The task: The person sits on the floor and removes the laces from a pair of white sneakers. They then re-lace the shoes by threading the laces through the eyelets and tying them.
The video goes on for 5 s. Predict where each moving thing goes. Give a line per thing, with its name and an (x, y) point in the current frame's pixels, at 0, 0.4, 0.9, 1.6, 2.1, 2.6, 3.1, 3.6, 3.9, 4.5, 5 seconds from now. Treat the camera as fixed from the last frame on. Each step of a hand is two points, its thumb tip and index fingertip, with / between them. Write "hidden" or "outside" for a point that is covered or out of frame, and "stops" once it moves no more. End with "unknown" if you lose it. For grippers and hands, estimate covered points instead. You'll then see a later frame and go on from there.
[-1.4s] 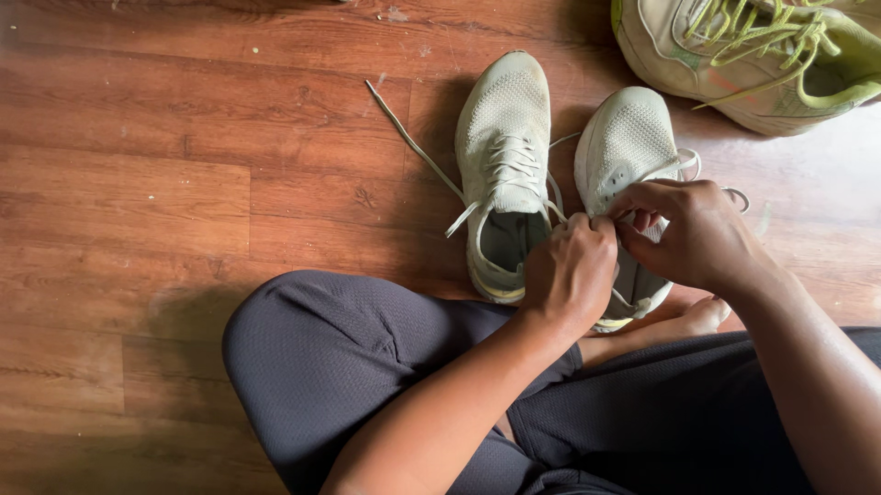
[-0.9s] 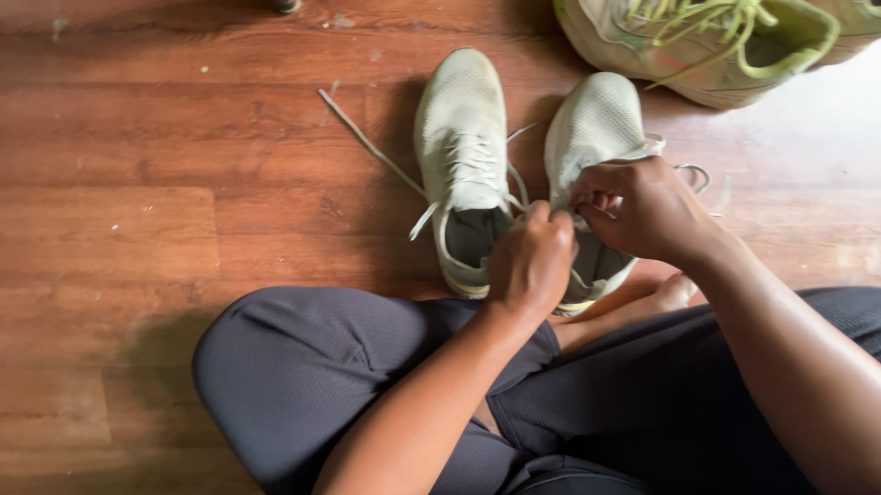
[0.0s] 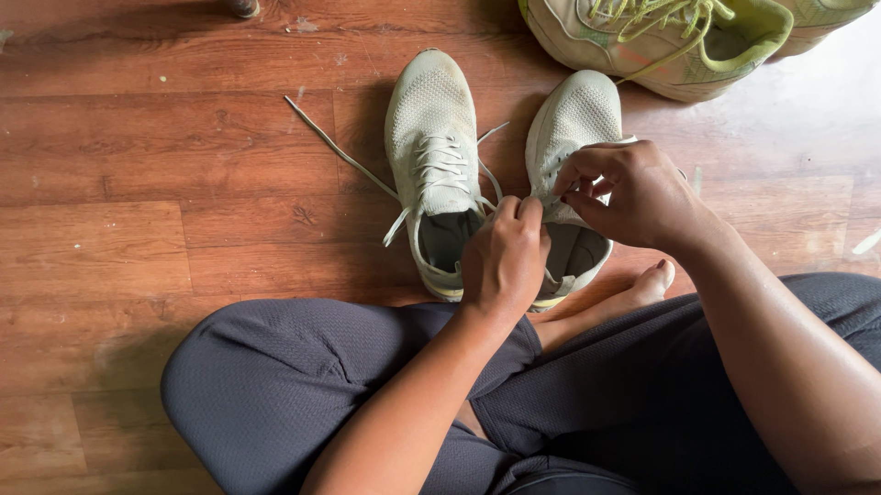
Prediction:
white knit sneaker: (571, 186) (573, 185) (574, 185) (585, 198) (587, 201) (584, 195) (581, 186) (563, 174) (556, 167) (562, 159) (568, 163)
white shoelace: (622, 143) (623, 143) (629, 144) (637, 251) (655, 254) (642, 245) (653, 247) (676, 241) (675, 231) (721, 277) (702, 408)
left hand: (540, 227)/(532, 217) (541, 226)/(533, 216) (540, 224)/(537, 221) (546, 215)/(540, 209) (547, 212)/(538, 213) (547, 207)/(537, 211) (536, 189)/(528, 190) (526, 183)/(519, 182) (535, 185)/(525, 187) (517, 167)/(513, 164) (522, 170)/(519, 162)
right hand: (569, 198)/(560, 186) (569, 197)/(560, 189) (569, 190)/(557, 187) (585, 181)/(576, 161) (572, 195)/(562, 181) (570, 188)/(560, 180) (581, 173)/(574, 159) (544, 224)/(547, 209) (543, 178)/(535, 186) (552, 238)/(553, 229) outside

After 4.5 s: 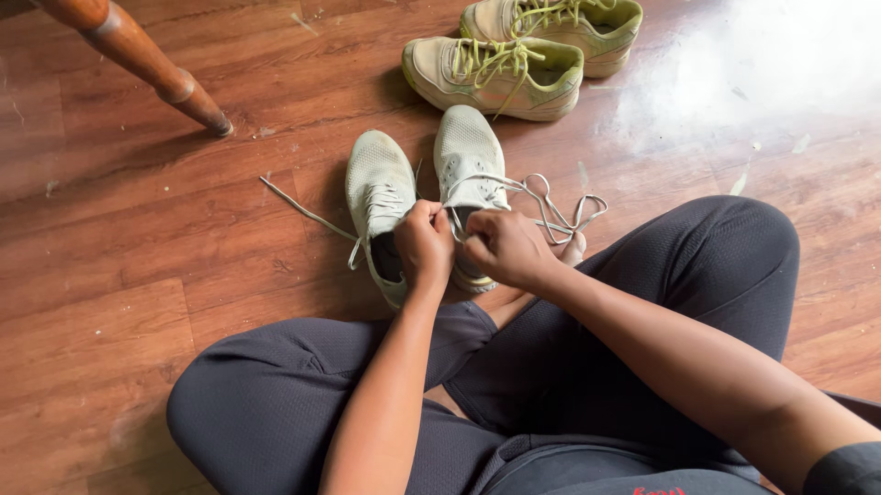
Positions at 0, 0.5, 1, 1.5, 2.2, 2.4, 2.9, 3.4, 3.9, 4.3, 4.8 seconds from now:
white knit sneaker: (471, 195) (477, 197) (476, 195) (475, 196) (483, 188) (481, 189) (486, 192) (492, 193) (486, 196) (486, 197) (479, 197)
white shoelace: (537, 197) (476, 215) (458, 246) (445, 239) (490, 242) (464, 237) (336, 245) (309, 224) (309, 224) (329, 196) (346, 178)
left hand: (442, 208)/(439, 208) (446, 209)/(443, 205) (454, 201)/(450, 201) (481, 224)/(468, 247) (421, 261)/(422, 283) (275, 266)/(267, 288) outside (392, 196)/(393, 186) (474, 200)/(475, 189) (481, 203)/(483, 194) (474, 204)/(472, 201)
right hand: (471, 240)/(474, 238) (459, 494)/(460, 478) (498, 229)/(484, 204) (483, 216)/(483, 157) (512, 192)/(543, 136) (518, 195)/(545, 135) (521, 203)/(534, 147) (513, 201)/(518, 161) (509, 197)/(508, 191) (507, 195)/(506, 201) (497, 212)/(496, 207)

